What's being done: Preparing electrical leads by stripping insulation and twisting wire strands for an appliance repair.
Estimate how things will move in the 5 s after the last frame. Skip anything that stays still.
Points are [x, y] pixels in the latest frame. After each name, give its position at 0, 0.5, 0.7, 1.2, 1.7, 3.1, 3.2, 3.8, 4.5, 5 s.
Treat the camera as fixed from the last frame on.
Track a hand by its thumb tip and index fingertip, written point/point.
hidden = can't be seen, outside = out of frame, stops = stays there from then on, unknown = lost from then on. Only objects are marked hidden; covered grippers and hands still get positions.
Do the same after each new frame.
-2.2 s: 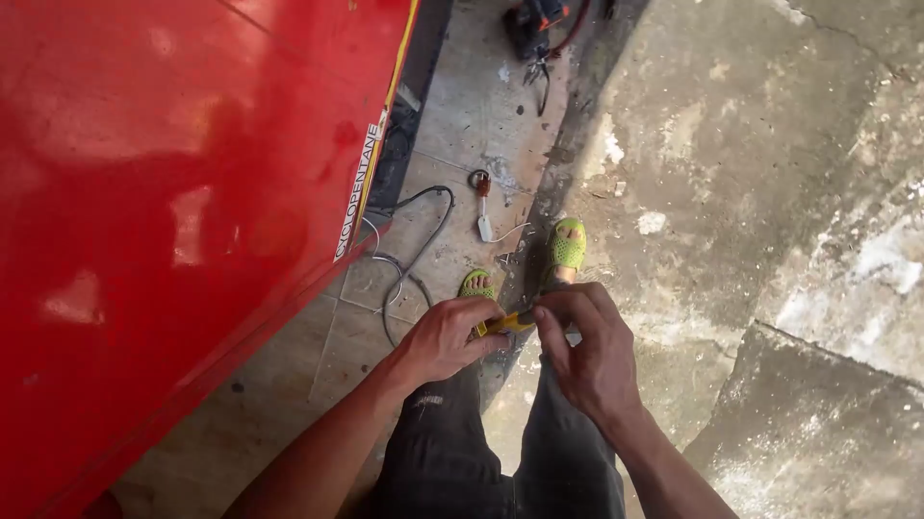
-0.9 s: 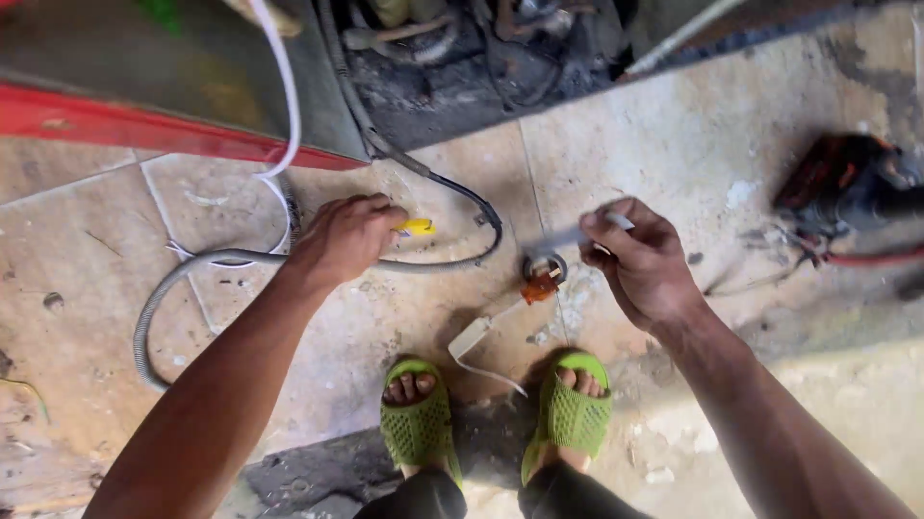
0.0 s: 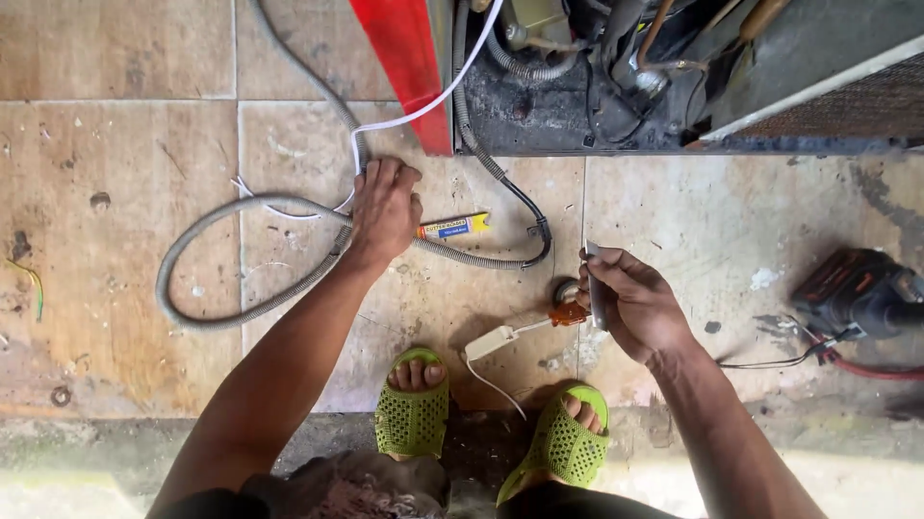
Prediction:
silver snap-off cutter blade: [595, 285] [582, 292] [563, 283] [518, 271] [503, 252] [494, 238] stops
grey corrugated cable with black taped section: [540, 223] [541, 233] [520, 262] [488, 265] [493, 264] stops
left hand: [411, 198]/[416, 183] [518, 200]/[519, 194] [510, 230]/[507, 226] [471, 232]/[489, 210] [474, 228]/[489, 218] [474, 222]/[488, 226] [472, 222]/[488, 225] [471, 223]/[487, 224] [476, 222]/[489, 228] [479, 221]/[490, 232]
right hand: [592, 262]/[584, 261] [574, 259]/[567, 263] [549, 261]/[544, 255] [506, 269]/[512, 247] [511, 266]/[511, 256] [503, 249]/[495, 238] stops

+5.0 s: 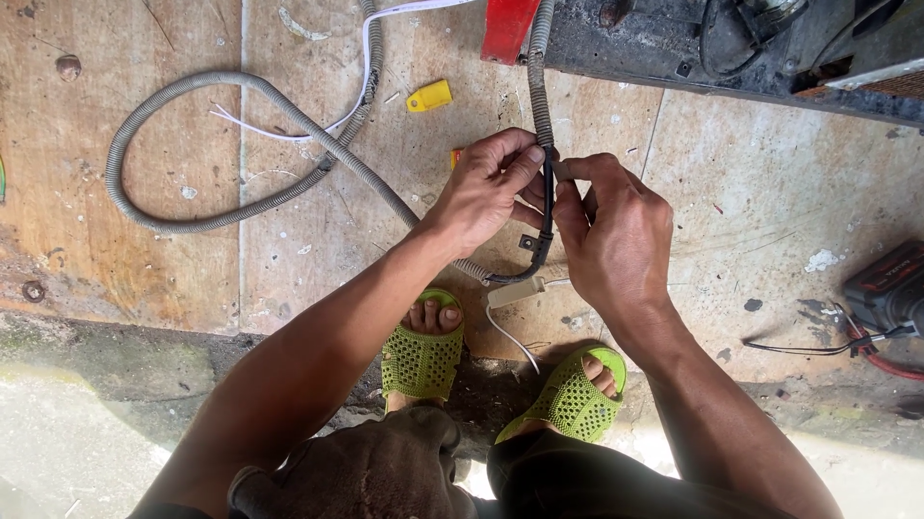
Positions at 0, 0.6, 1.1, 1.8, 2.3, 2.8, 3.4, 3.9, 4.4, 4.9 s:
silver snap-off cutter blade: [559, 173] [564, 177] [563, 182] [565, 188] [566, 194] [567, 201] [568, 213] [568, 220] [569, 228] [572, 229]
right hand: [568, 183]/[560, 170] [575, 189]/[564, 179] [576, 194]/[565, 184] [577, 201]/[569, 191] [575, 210]/[567, 202] [579, 218]/[570, 207] [578, 232]/[573, 217] [578, 241]/[573, 224] [576, 247]/[572, 233] [578, 247]/[576, 234]

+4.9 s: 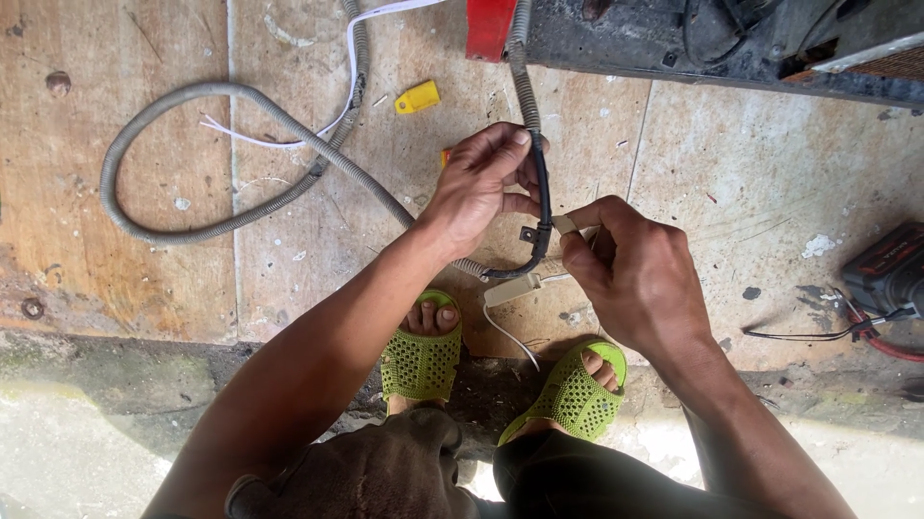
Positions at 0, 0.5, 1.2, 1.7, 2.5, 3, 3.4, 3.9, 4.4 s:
silver snap-off cutter blade: [564, 225] [620, 213] [674, 201] stops
grey corrugated cable with black taped section: [544, 195] [539, 203] [522, 205] [508, 199] [504, 202] [504, 197] [504, 198] [502, 194] [512, 196]
left hand: [523, 131]/[540, 147] [541, 184]/[533, 161] [511, 208]/[509, 183] [509, 221]/[499, 202] [493, 211]/[497, 204] [504, 208]/[493, 197] [495, 199]/[503, 201] [496, 183]/[505, 190] [491, 182]/[484, 138]
right hand: [571, 242]/[569, 229] [671, 187]/[697, 171] [525, 222]/[521, 207] [514, 205]/[511, 197] [521, 201]/[500, 193] [512, 200]/[503, 189] [514, 191]/[505, 187] [511, 183]/[505, 175] [515, 188]/[513, 184]

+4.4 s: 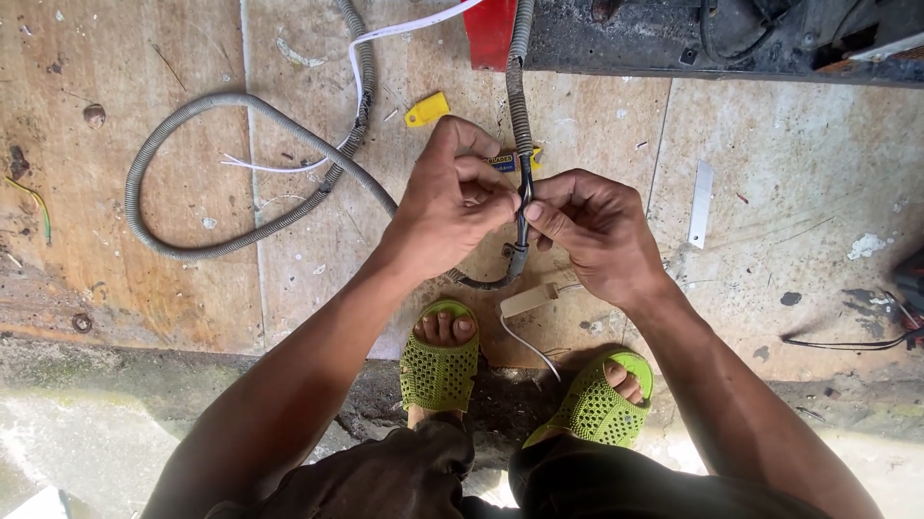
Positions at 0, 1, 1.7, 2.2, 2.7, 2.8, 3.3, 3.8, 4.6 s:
grey corrugated cable with black taped section: [523, 213] [520, 215] [538, 205] [535, 212] [531, 213] [535, 211] [579, 206] [601, 213] [598, 206]
left hand: [502, 199]/[492, 155] [504, 202]/[494, 150] [519, 202]/[504, 165] [517, 200]/[512, 165] [525, 217]/[516, 208] [526, 214]/[524, 208] [573, 195]/[576, 177] [587, 204]/[586, 190] [588, 195]/[595, 185]
right hand: [526, 206]/[524, 200] [537, 212]/[535, 207] [508, 274]/[548, 221] [567, 208]/[555, 213] [540, 210]/[535, 218] [547, 208]/[537, 216] [592, 200]/[587, 205] [621, 211]/[607, 216] [690, 200]/[716, 190]

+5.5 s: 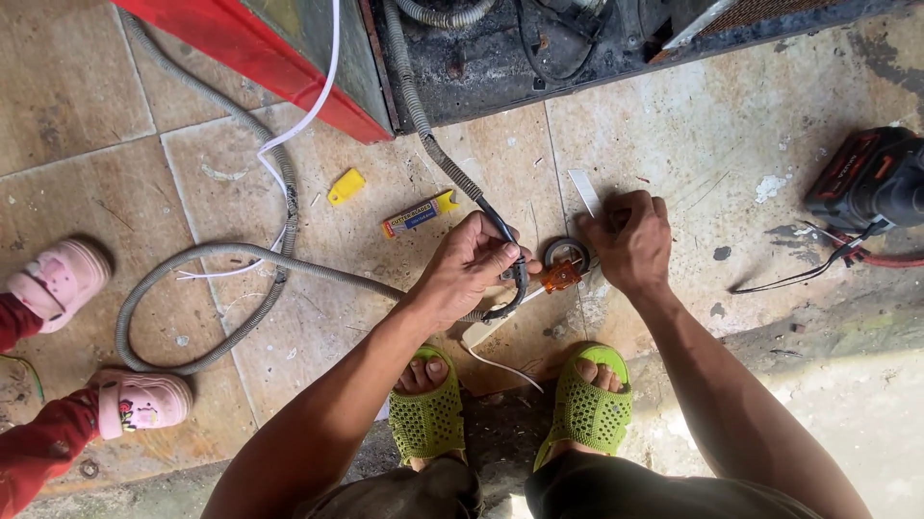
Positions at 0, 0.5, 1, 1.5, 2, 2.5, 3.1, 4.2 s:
silver snap-off cutter blade: [589, 196] [596, 196] [683, 252] [719, 181] [624, 202] [559, 226] [558, 222] [572, 225]
grey corrugated cable with black taped section: [507, 236] [542, 221] [523, 216] [520, 217] [575, 188] [567, 191] [562, 196] [579, 196]
left hand: [513, 247]/[511, 240] [535, 227]/[523, 221] [486, 216]/[502, 190] [492, 211]/[488, 196] [558, 185]/[542, 178] [560, 192]/[546, 185] [551, 196]/[545, 181] [568, 197]/[577, 187]
right hand: [591, 224]/[614, 212] [589, 220]/[606, 212] [675, 264]/[670, 274] [723, 207]/[721, 229] [623, 210]/[600, 224] [547, 238]/[544, 253] [551, 230]/[547, 244] [560, 236]/[552, 255]

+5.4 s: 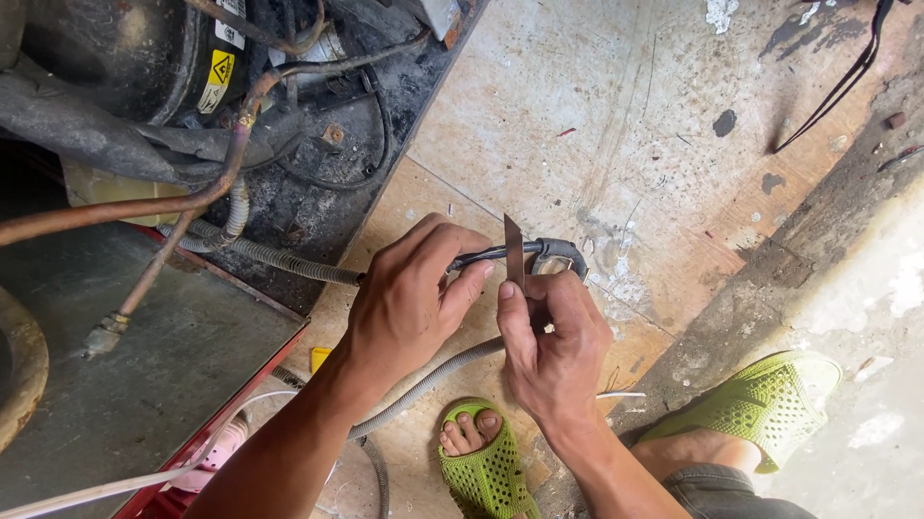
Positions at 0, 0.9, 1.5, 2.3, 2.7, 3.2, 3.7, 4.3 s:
silver snap-off cutter blade: [514, 257] [505, 256] [496, 261] [512, 255] [552, 229] [543, 235] [591, 142] [627, 118]
grey corrugated cable with black taped section: [495, 252] [495, 263] [487, 252] [497, 269] [512, 256] stops
left hand: [485, 264]/[482, 250] [484, 278]/[471, 274] [471, 264]/[469, 261] [492, 278]/[476, 283] [488, 266]/[488, 251] [497, 252]/[497, 263] [480, 270]/[476, 259] [496, 271]/[493, 261]
right hand: [511, 287]/[527, 307] [505, 290]/[524, 314] [493, 292]/[516, 329] [507, 286]/[526, 318] [539, 274]/[532, 264] [543, 258]/[540, 286] [560, 158]/[606, 101] [517, 257]/[544, 307]

